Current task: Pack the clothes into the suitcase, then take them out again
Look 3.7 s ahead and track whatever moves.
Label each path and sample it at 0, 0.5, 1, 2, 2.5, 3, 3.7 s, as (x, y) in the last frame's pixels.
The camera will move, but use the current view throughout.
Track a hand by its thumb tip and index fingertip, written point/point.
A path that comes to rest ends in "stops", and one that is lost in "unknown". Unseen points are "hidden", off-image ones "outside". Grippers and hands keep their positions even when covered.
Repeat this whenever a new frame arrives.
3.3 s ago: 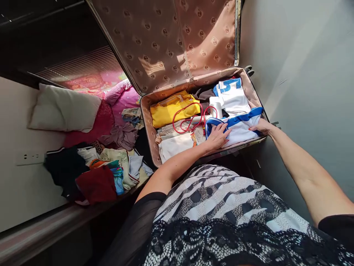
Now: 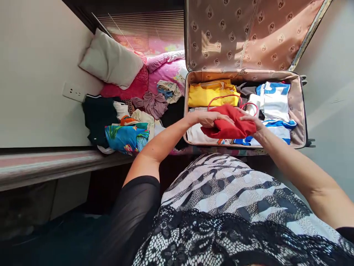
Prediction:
red folded garment: (228, 123) (219, 115) (205, 98) (201, 97) stops
turquoise floral garment: (127, 137) (127, 137) (127, 137) (127, 137) (124, 135) (120, 147) (151, 123)
left hand: (215, 121)/(228, 118) (202, 126)/(222, 125) (191, 114)/(199, 102) (189, 117)/(187, 107) (135, 124)/(130, 124) (113, 143)/(112, 137) (158, 143)/(159, 129)
right hand: (237, 119)/(232, 109) (227, 119)/(224, 100) (210, 101)/(216, 90) (207, 109)/(212, 101) (199, 116)/(203, 108) (157, 125)/(157, 114) (154, 123)/(152, 120)

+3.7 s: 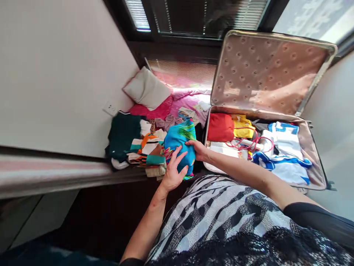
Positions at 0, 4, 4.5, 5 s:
turquoise floral garment: (180, 144) (245, 126) stops
orange and teal patterned garment: (148, 150) (225, 155) (221, 152) (224, 152)
left hand: (186, 165)/(188, 151) (211, 154)/(209, 147) (219, 170)/(221, 151) (217, 158)/(220, 149)

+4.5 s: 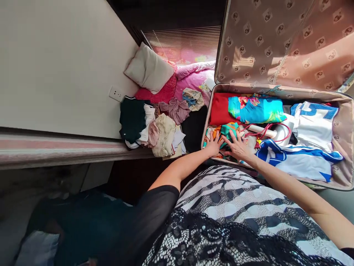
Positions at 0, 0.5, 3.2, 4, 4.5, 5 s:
dark green garment: (132, 118) (132, 118) (132, 118) (190, 135) (293, 131) (318, 116)
left hand: (220, 156)/(224, 137) (216, 145)/(220, 136) (132, 122)/(130, 117) (184, 129)/(193, 121) (277, 120)/(271, 118) (300, 110)/(305, 99)
right hand: (228, 151)/(224, 136) (232, 151)/(229, 139) (218, 140)/(220, 137) (211, 124)/(200, 131) (302, 138)/(300, 127) (322, 122)/(339, 114)

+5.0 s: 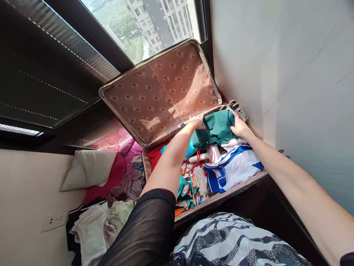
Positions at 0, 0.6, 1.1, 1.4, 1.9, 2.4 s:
dark green garment: (216, 129) (217, 130) (182, 151) hidden hidden hidden
off-white folded garment: (91, 231) (91, 231) (91, 231) (91, 231) (85, 239) (85, 237)
left hand: (209, 128)/(208, 118) (213, 139)/(209, 130) (118, 213)/(115, 209) (98, 256)/(95, 258) (113, 238)/(103, 234) (106, 242)/(101, 235)
right hand: (226, 127)/(231, 114) (221, 131)/(224, 122) (181, 166)/(173, 152) (148, 205)/(146, 194) (155, 206)/(156, 199) (158, 206)/(157, 201)

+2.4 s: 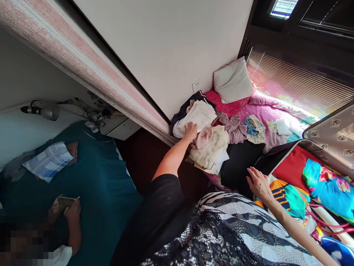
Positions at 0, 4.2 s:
right hand: (248, 176)/(245, 169) (284, 187)/(290, 175)

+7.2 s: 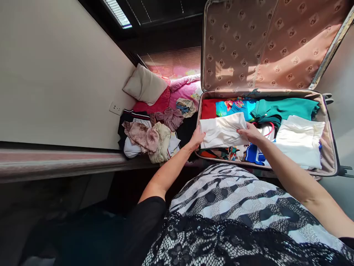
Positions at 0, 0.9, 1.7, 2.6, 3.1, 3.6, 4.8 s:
small white folded garment: (223, 131) (229, 146) (218, 144) (246, 151) (239, 149) hidden (246, 152)
left hand: (208, 136)/(206, 127) (212, 147)/(209, 137) (199, 141)/(199, 133) (224, 153)/(226, 141) (230, 154)/(230, 142) unknown
right hand: (235, 133)/(234, 126) (245, 150)/(245, 145) (228, 147)/(228, 142) (263, 156)/(264, 155) (246, 154)/(246, 144) (250, 155)/(246, 149) (255, 162)/(249, 156)

